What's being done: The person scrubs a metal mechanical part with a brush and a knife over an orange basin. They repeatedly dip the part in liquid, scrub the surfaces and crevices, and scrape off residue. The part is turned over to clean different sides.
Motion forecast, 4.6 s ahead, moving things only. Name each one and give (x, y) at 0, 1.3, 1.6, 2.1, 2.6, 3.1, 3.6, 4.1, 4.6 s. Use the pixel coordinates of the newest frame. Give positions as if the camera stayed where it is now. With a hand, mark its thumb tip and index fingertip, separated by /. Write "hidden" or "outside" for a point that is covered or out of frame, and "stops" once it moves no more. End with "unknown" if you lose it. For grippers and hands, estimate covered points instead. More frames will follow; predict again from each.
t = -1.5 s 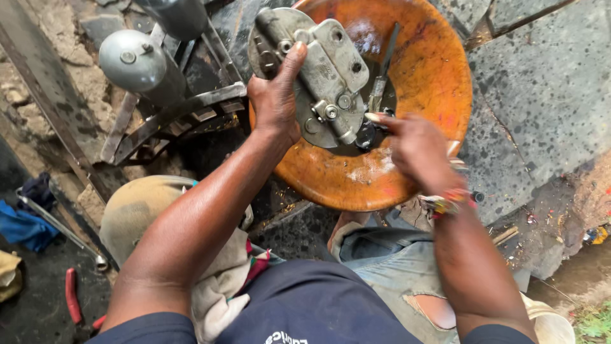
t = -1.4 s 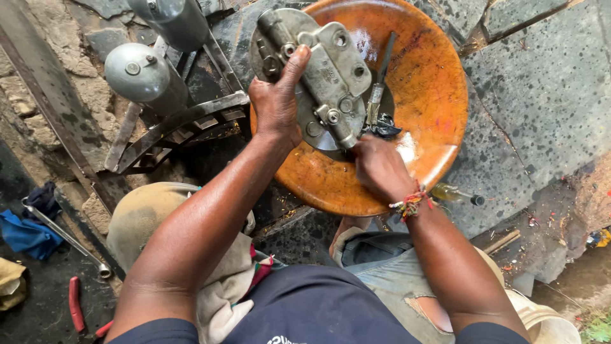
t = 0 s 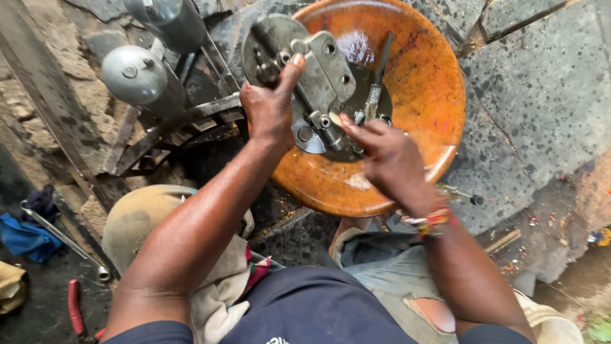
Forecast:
grey metal twin filter head: (301, 84) (303, 83) (305, 83) (308, 83) (302, 86) (302, 82) (303, 75) (292, 84) (317, 96)
worn toothbrush: (361, 134) (394, 115) (375, 127) (381, 120) (368, 120) (373, 113) (381, 143) (355, 129) (472, 105)
left hand: (299, 63)/(291, 57) (296, 60)/(289, 55) (303, 65)/(295, 55) (308, 64)/(297, 56) (298, 61)/(288, 62) (298, 61)/(291, 58) (298, 55)/(287, 52) (292, 58)/(285, 51) (312, 73)/(302, 61)
right hand: (369, 144)/(345, 119) (392, 119)/(376, 101) (375, 130)/(370, 122) (375, 126)/(362, 101) (365, 132)/(345, 113) (366, 126)/(345, 111) (366, 146)/(351, 135) (366, 135)/(347, 117) (490, 80)/(482, 71)

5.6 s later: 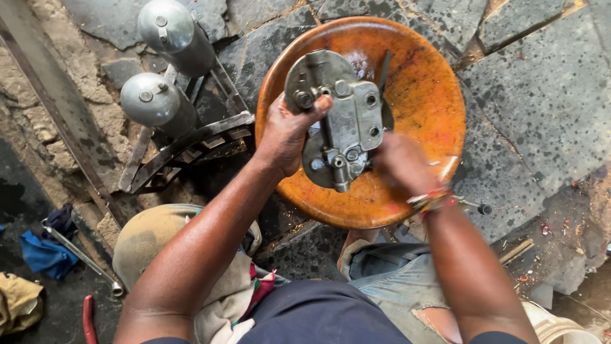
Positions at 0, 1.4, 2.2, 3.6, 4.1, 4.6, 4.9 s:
grey metal twin filter head: (332, 118) (345, 138) (344, 136) (346, 133) (350, 126) (362, 122) (359, 121)
worn toothbrush: (406, 158) (375, 109) (386, 117) (386, 131) (386, 141) (403, 134) (399, 138)
left hand: (326, 104)/(323, 92) (355, 131)/(351, 110) (356, 139)/(358, 117) (357, 135)/(356, 113) (351, 140)/(352, 113) (349, 147)/(360, 112) (349, 145)/(357, 111)
right hand: (380, 154)/(372, 148) (375, 119)/(362, 103) (392, 125)/(381, 114) (378, 125)/(376, 122) (385, 141)/(380, 134) (401, 138)/(396, 128) (400, 142)/(396, 133)

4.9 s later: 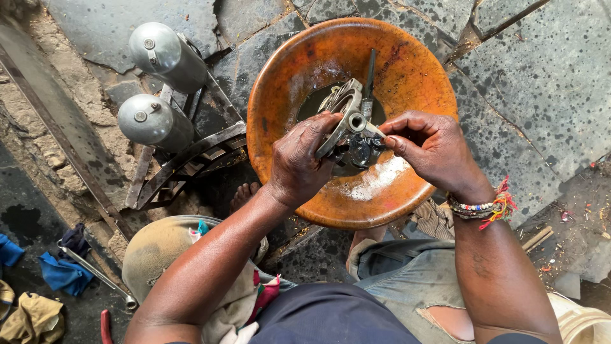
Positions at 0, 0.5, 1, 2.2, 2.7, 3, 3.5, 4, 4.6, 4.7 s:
grey metal twin filter head: (342, 124) (324, 118) (343, 129) (360, 147) (364, 151) (363, 150) (364, 153) stops
worn toothbrush: (387, 137) (395, 109) hidden (372, 218) (377, 225) stops
left hand: (336, 148)/(338, 115) (334, 138)/(323, 107) (356, 138)/(329, 100) (337, 126)/(320, 101) (336, 126)/(319, 102) (336, 129)/(319, 105) (336, 132)/(319, 110) stops
right hand: (388, 141)/(383, 133) (371, 136)/(372, 110) (338, 161)/(337, 143) (399, 143)/(359, 158) (403, 149)/(368, 161) (401, 147)/(367, 158) (402, 151)/(368, 158) (399, 149)/(363, 159) stops

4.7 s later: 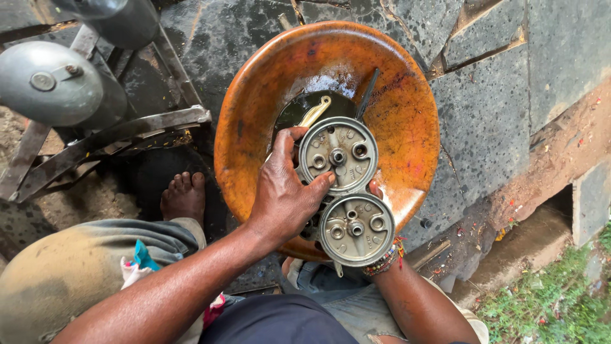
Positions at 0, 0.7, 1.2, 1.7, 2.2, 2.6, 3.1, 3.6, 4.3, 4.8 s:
grey metal twin filter head: (344, 192) (352, 194) (358, 191) (267, 150) (315, 170) (313, 173) (317, 180) (310, 181) (311, 165) (307, 172)
worn toothbrush: (339, 269) (346, 270) (365, 282) (338, 198) (365, 177) (356, 188) (369, 184) (346, 185) (335, 185) (353, 172)
left hand: (330, 175)/(311, 135) (311, 142)/(351, 146) (314, 149)/(356, 144) (199, 131)/(249, 94) (290, 142)/(312, 134) (293, 150)/(311, 147) (292, 148)/(321, 140) (274, 134)/(325, 136) (278, 129)/(317, 121) (279, 133)/(311, 131)
right hand: (376, 184)/(330, 185) (372, 191)/(340, 179) (366, 199)/(347, 179) (328, 184)/(316, 172) (363, 168)/(355, 141) (352, 187)/(333, 159) (360, 167)/(346, 140) (348, 168)/(317, 137) (340, 171)/(321, 134) (345, 161)/(320, 126)

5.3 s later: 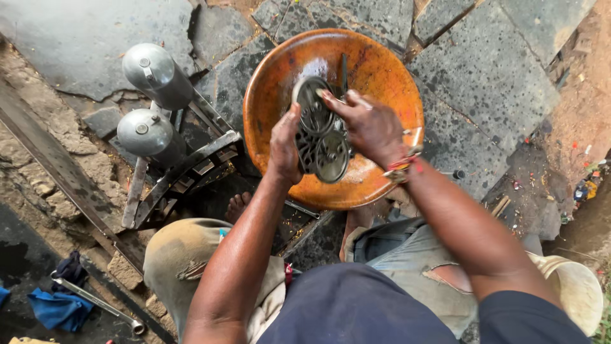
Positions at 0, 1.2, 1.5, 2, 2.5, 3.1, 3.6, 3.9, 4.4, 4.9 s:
grey metal twin filter head: (319, 130) (307, 119) (311, 124) (310, 124) (309, 112) (321, 102) (286, 92) (280, 92) (283, 86) (292, 93)
worn toothbrush: (361, 112) (331, 137) (340, 132) (340, 128) (362, 162) (314, 149) stops
knife with cream-yellow handle: hidden hidden hidden hidden hidden hidden hidden hidden (320, 135) (379, 97)
left hand: (294, 108)/(313, 99) (289, 110)/(302, 101) (289, 106)/(303, 99) (287, 107)/(303, 102) (266, 101)/(290, 90) (280, 107)/(306, 105) (253, 102)/(274, 91) (246, 101)/(270, 92) (249, 100)/(270, 89) (270, 104)/(281, 99)
right hand: (347, 114)/(320, 92) (337, 142)/(313, 121) (346, 129)/(328, 111) (351, 124)/(331, 114) (367, 122)/(350, 121) (376, 57)/(361, 63) (340, 113)/(351, 103) (322, 141)/(327, 139) (321, 130)/(323, 128) (350, 114)/(348, 109)

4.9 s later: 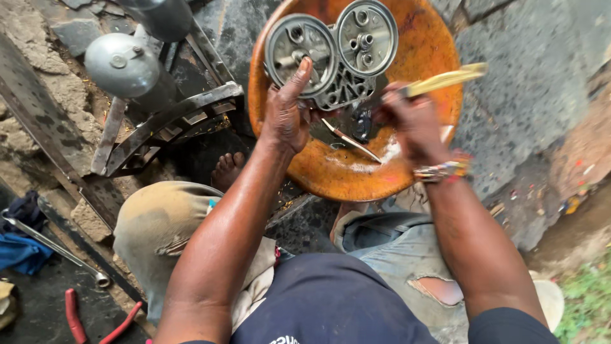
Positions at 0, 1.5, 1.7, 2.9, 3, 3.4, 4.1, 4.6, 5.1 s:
grey metal twin filter head: (333, 55) (340, 92) (334, 83) (340, 85) stops
knife with cream-yellow handle: (425, 86) (405, 97) (394, 128) (412, 116) (412, 115) (410, 129) (409, 125) (407, 129) (396, 143)
left hand: (305, 63)/(316, 59) (307, 75)/(327, 72) (301, 72)/(321, 67) (303, 72)/(321, 67) (304, 72)/(322, 68) (304, 75)/(323, 69) stops
right hand: (386, 97)/(385, 91) (361, 109)/(359, 103) (356, 116)/(356, 110) (367, 113)/(367, 105) (365, 117)/(365, 108) (366, 123)/(364, 116) (364, 122)/(364, 117) (366, 115)/(367, 109) (360, 120)/(361, 115)

